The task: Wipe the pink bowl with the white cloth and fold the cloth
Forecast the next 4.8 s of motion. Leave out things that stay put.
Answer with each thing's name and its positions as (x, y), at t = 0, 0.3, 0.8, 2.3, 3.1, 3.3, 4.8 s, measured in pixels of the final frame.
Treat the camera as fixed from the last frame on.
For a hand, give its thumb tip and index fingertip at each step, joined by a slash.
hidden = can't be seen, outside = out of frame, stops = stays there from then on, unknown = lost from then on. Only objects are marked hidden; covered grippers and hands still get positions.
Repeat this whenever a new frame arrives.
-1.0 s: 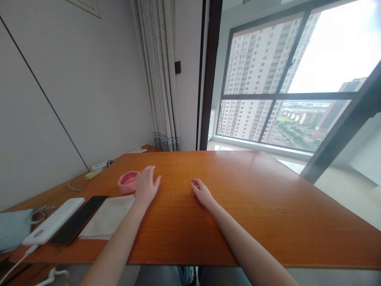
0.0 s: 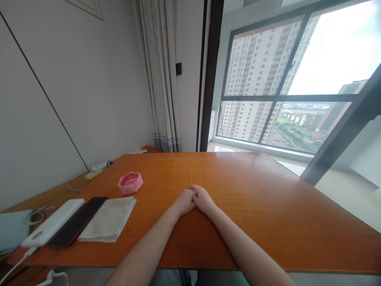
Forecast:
pink bowl: (130, 183) (130, 183) (134, 179) (190, 189) (189, 189) (189, 189) hidden
white cloth: (109, 218) (109, 218) (109, 218) (109, 218) (113, 211) (151, 177) (192, 190)
left hand: (196, 201)/(201, 199) (172, 184)/(176, 179) (145, 180)/(142, 181) (150, 193)/(148, 184) (131, 196)/(136, 192) (149, 184)/(153, 174) unknown
right hand: (195, 196)/(187, 192) (196, 193)/(189, 185) (195, 195)/(189, 190) (196, 188)/(195, 179) (195, 184)/(196, 177) (200, 180)/(201, 172) (187, 199)/(189, 195)

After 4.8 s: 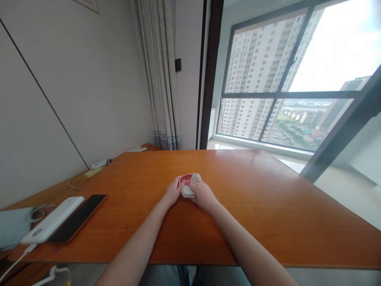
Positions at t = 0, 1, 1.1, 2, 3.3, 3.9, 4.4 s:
pink bowl: hidden (185, 175) (183, 177) (180, 181) (180, 180) (181, 177) (186, 177)
white cloth: (190, 188) (188, 188) (186, 188) (184, 194) (188, 191) (188, 188) (191, 189)
right hand: (186, 196)/(188, 192) (188, 192)/(186, 192) (188, 194)/(186, 194) (185, 198)/(182, 197) (186, 193)/(182, 190) (187, 191)/(183, 190) (189, 191)/(185, 191)

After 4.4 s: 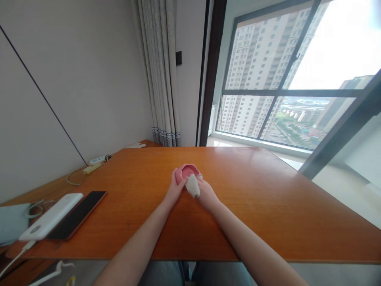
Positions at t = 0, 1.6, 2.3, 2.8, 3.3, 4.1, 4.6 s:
pink bowl: (188, 174) (188, 173) (184, 175) (186, 180) (184, 169) (180, 178) (186, 177)
white cloth: (193, 186) (203, 174) (190, 179) (198, 177) (186, 183) (191, 183) (194, 180)
left hand: (186, 177)/(179, 168) (189, 176)/(178, 167) (182, 171)/(185, 165) (177, 171)/(190, 172) (178, 171)/(183, 167) (176, 169)/(187, 169) (184, 174)/(186, 169)
right hand: (191, 188)/(187, 188) (199, 178)/(195, 172) (194, 191)/(184, 177) (197, 186)/(192, 178) (191, 191)/(182, 178) (193, 188)/(186, 182) (194, 187)/(188, 180)

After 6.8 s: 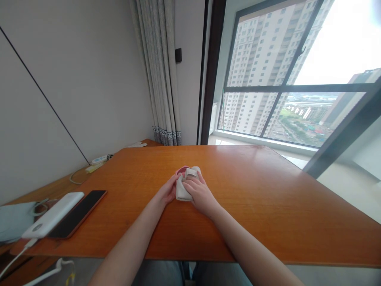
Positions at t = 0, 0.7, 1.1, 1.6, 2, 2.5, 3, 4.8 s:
pink bowl: (182, 174) (189, 182) (182, 174) (197, 178) (189, 177) (195, 182) (185, 175) (186, 178)
white cloth: (185, 185) (204, 173) (207, 172) (210, 170) (203, 178) (205, 171) (198, 177) (200, 179)
left hand: (182, 175)/(187, 169) (183, 175)/(188, 171) (178, 172)/(176, 165) (188, 178)/(187, 170) (183, 175)/(186, 172) (183, 174)/(193, 175) (181, 174)/(178, 171) (180, 172)/(185, 169)
right hand: (188, 193)/(181, 186) (201, 171)/(196, 170) unknown

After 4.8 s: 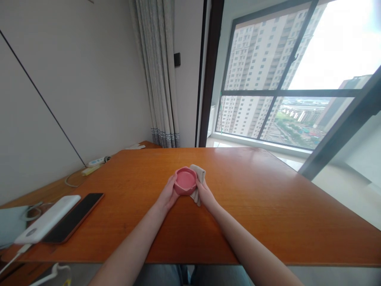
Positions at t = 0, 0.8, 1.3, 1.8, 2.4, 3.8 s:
pink bowl: (185, 180) (187, 181) (191, 190) (179, 176) (188, 181) (193, 183)
white cloth: (199, 180) (200, 181) (198, 173) (194, 180) (201, 185) (203, 191)
left hand: (179, 174)/(184, 171) (180, 176)/(186, 173) (186, 181)/(191, 180) (176, 173)/(179, 170) (178, 174)/(182, 172) (185, 179)/(190, 177)

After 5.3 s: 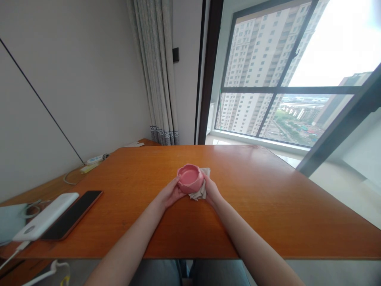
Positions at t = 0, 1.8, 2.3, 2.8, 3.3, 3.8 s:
pink bowl: (190, 178) hidden (240, 171) stops
white cloth: (201, 187) (188, 190) (187, 191) (188, 192) (180, 186) (185, 184)
left hand: (181, 176)/(188, 175) (195, 208)/(195, 199) (193, 206)/(193, 200) (193, 195)/(190, 196) (162, 167)/(162, 168) (161, 169)/(159, 169)

